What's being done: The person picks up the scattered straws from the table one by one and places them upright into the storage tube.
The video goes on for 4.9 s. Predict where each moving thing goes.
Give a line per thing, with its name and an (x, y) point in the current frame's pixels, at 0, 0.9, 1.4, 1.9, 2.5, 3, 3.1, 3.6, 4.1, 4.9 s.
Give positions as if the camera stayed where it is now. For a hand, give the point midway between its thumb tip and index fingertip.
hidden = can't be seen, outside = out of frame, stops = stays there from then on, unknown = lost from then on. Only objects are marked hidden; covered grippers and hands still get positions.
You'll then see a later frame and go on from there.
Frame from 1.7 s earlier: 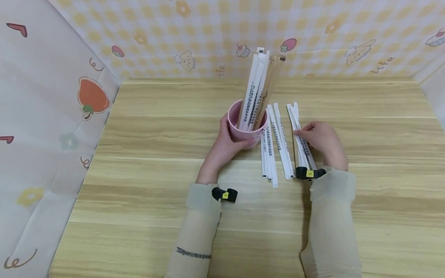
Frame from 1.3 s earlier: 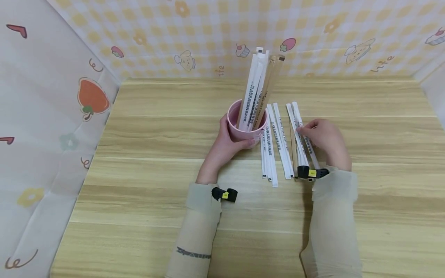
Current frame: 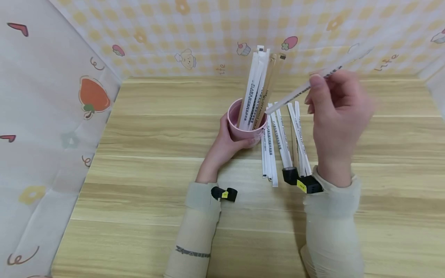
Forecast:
white paper-wrapped straw: (322, 80) (271, 91) stops
white paper-wrapped straw: (299, 137) (299, 137) (299, 137) (299, 137) (299, 137) (299, 137) (299, 137) (300, 136) (301, 135) (320, 81)
right hand: (313, 76) (268, 93) (265, 97) (279, 94) (296, 107) (299, 123) (298, 127) (295, 134) (299, 132) (315, 85)

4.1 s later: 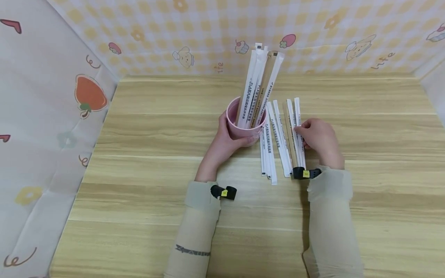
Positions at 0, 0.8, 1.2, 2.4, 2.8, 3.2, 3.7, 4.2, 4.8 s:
white paper-wrapped straw: (300, 133) (319, 79) (336, 69) (280, 76) (273, 80) (266, 87) stops
right hand: (297, 130) (314, 82) (324, 70) (276, 81) (268, 89) (261, 96) (261, 100) (280, 94) (296, 111)

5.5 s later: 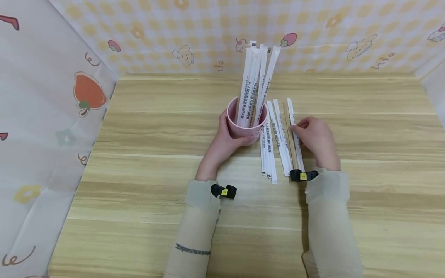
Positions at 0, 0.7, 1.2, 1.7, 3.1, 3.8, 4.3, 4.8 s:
white paper-wrapped straw: (296, 135) (296, 134) (309, 107) (318, 76) (285, 81) (273, 80) (269, 84) (268, 84)
right hand: (292, 127) (291, 131) (307, 107) (310, 88) (279, 84) (267, 92) (263, 100) (265, 100)

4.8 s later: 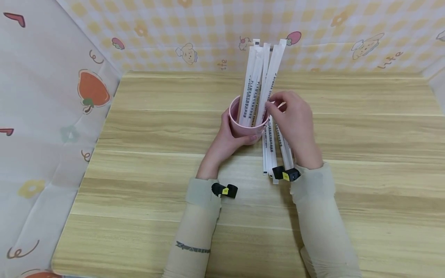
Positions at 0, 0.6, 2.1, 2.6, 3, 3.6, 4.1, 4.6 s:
brown paper-wrapped straw: (293, 138) (293, 138) (291, 137) (293, 135) (313, 110) (333, 83) (349, 70) (306, 75)
right hand: (268, 99) (289, 98) (292, 129) (294, 126) (315, 103) (332, 78) (335, 69) (296, 78)

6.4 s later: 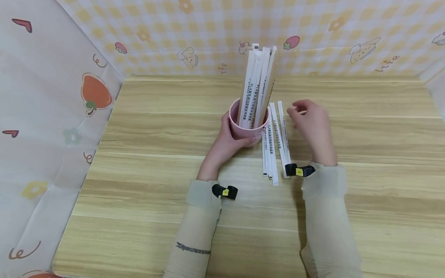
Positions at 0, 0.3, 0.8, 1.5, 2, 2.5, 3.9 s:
white paper-wrapped straw: (285, 137) (285, 137) (284, 136) (284, 136) (291, 130) (306, 105) (304, 78)
right hand: (289, 105) (283, 118) (283, 124) (284, 129) (289, 125) (308, 98) (299, 79)

